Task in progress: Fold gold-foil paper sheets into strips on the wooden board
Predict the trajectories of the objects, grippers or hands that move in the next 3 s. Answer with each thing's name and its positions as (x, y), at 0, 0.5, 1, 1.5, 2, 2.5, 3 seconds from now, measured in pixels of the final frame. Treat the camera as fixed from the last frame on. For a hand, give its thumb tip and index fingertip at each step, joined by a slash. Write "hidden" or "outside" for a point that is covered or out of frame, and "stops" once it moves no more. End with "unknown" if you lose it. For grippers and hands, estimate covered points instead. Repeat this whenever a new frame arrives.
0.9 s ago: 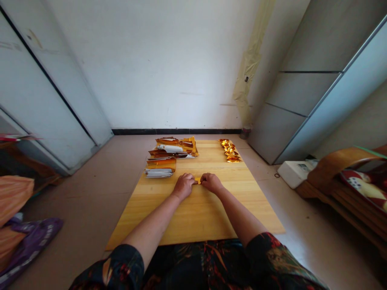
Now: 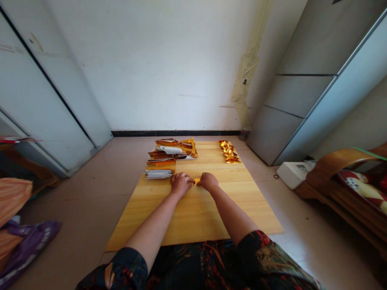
right hand: (198, 185)/(200, 181) (207, 186)/(205, 183) (207, 184)/(205, 182) (192, 183)/(196, 181) (190, 184)/(197, 179) (194, 185)/(198, 180) (206, 186)/(205, 184)

